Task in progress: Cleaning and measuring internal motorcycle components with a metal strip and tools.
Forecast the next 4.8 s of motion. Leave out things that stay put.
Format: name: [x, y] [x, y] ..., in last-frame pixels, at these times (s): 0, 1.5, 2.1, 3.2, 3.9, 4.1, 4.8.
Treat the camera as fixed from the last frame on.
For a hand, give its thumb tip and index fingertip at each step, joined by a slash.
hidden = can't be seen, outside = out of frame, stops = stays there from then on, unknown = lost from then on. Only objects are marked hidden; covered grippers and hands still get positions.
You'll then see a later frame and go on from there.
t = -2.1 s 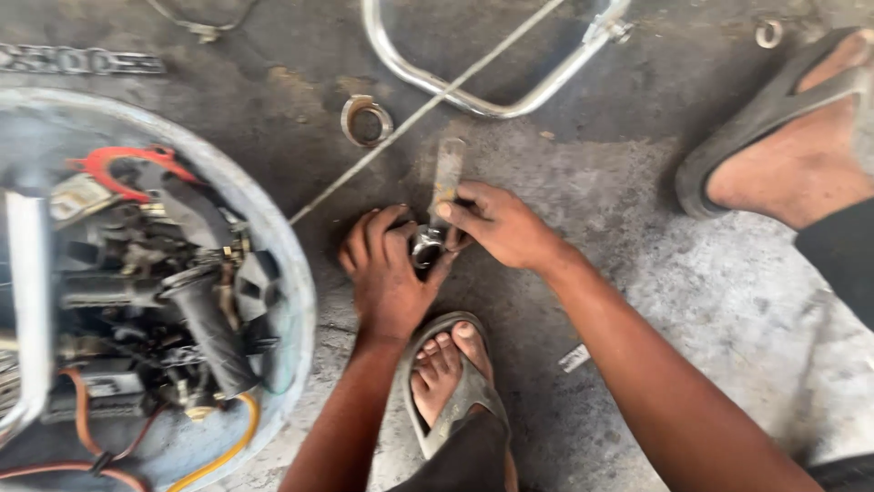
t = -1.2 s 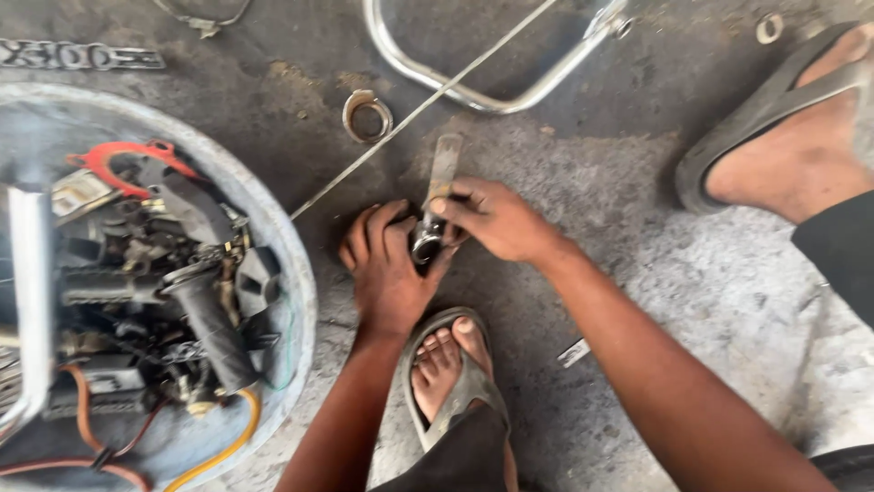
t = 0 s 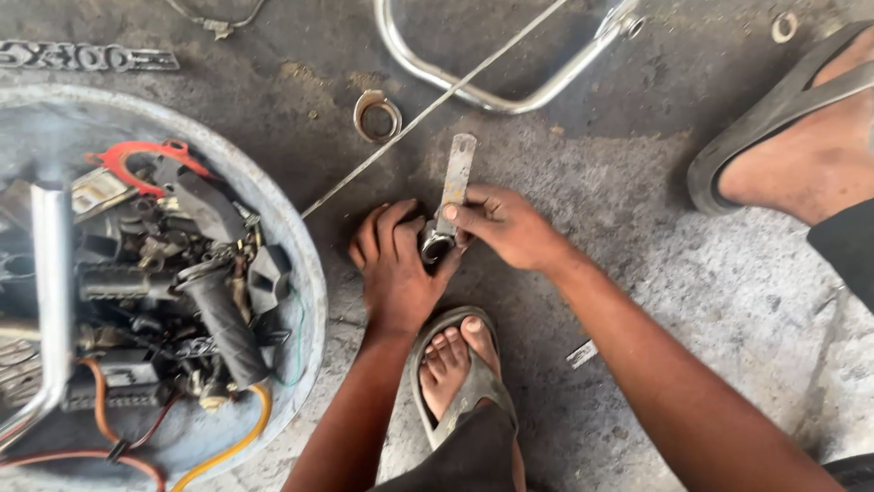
flat metal strip: [456, 182] [458, 192] [461, 188] [456, 188] [461, 185] [462, 198] [473, 223]
right hand: [449, 214]/[442, 218] [449, 222]/[446, 228] [452, 218]/[446, 218] [447, 219]/[437, 216] [451, 214]/[447, 216] [445, 224]/[445, 218] [451, 235]/[456, 231]

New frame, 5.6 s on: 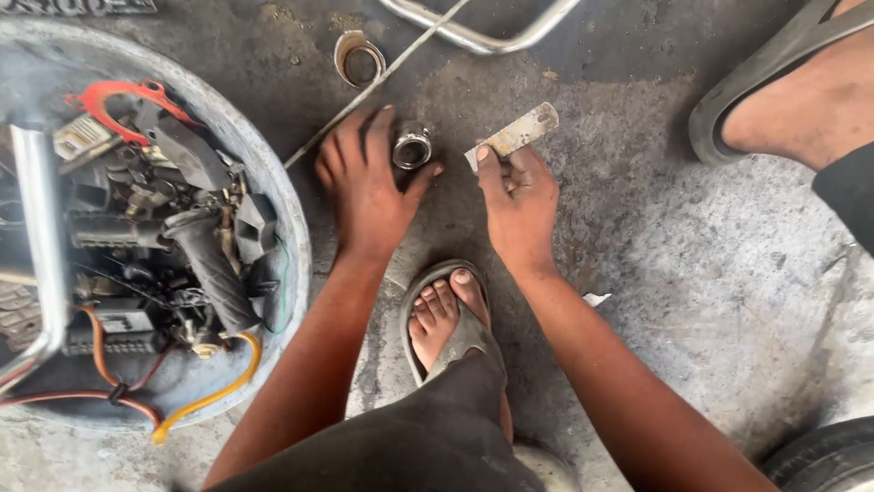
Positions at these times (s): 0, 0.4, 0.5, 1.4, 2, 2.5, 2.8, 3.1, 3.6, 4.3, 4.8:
flat metal strip: [512, 137] [489, 117] [445, 120] [448, 108] [453, 106] [452, 85] [444, 72] [423, 61] [417, 58] [444, 71] [447, 72]
right hand: [484, 152]/[487, 165] [455, 139]/[462, 131] [417, 136]/[426, 136] [420, 121]/[428, 107] [422, 119]/[429, 106] [421, 111]/[430, 101] [423, 108]/[425, 97] [415, 109]/[419, 93] [415, 103]/[423, 90] [430, 105]/[426, 93] [435, 110]/[428, 100]

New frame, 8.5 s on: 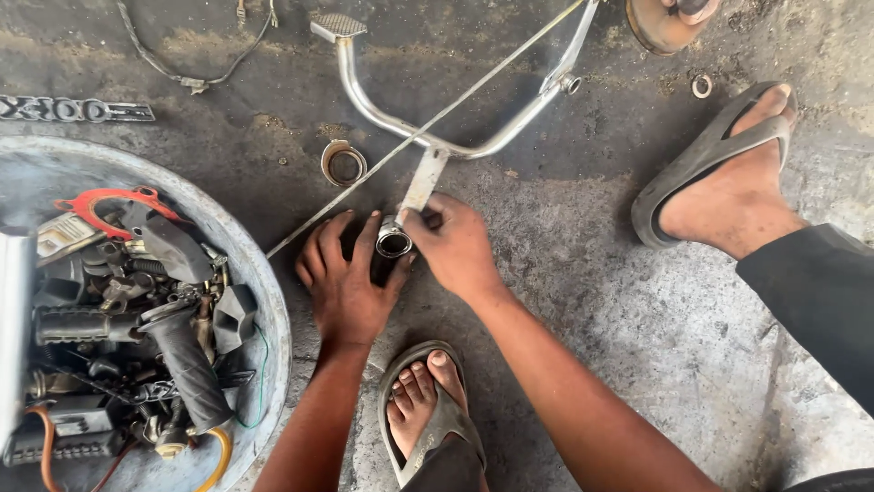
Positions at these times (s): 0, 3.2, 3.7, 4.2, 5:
flat metal strip: [422, 184] [466, 221] [466, 221] [466, 221] [449, 231]
chrome ring collar: [393, 241] [395, 241] [395, 241] [395, 241] [387, 259]
left hand: [410, 262]/[374, 217] [354, 398]/[320, 371] [352, 386]/[322, 367] [368, 394]/[349, 371] [401, 279]/[389, 232]

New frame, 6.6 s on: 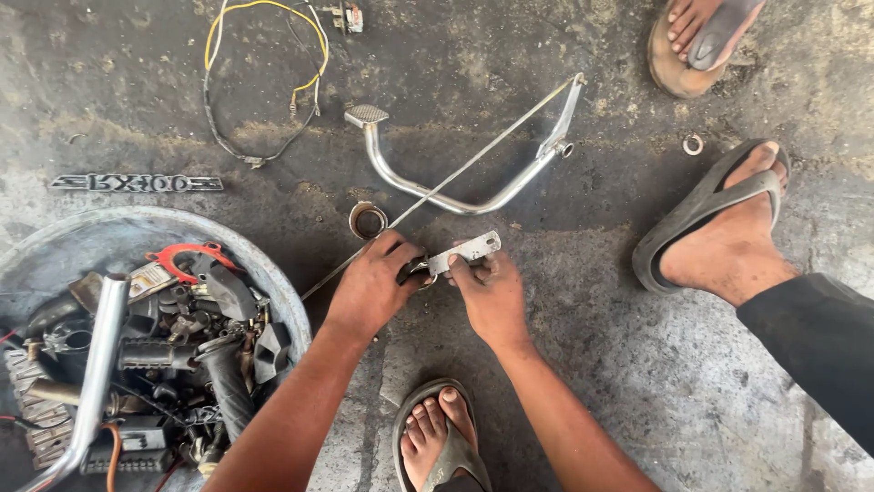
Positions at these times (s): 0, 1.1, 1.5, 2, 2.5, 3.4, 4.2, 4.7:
flat metal strip: [463, 253] [483, 233] [459, 268] [457, 248] [454, 244] [701, 241] [619, 303] [513, 291]
chrome ring collar: [421, 272] [419, 278] [422, 277] [423, 271] [418, 265] [420, 280] [455, 360] hidden
left hand: [422, 282]/[416, 255] [422, 299]/[424, 260] [420, 292]/[421, 247] [426, 293]/[418, 249] [422, 284]/[413, 244] [413, 278]/[418, 248] [189, 345]/[160, 268] [492, 368]/[474, 308]
right hand: [454, 260]/[457, 249] [477, 238]/[481, 234] [447, 275]/[449, 270] [445, 250]/[444, 243] [441, 247]/[444, 240] [686, 278]/[659, 253] [624, 334]/[617, 314] [521, 299]/[512, 288]

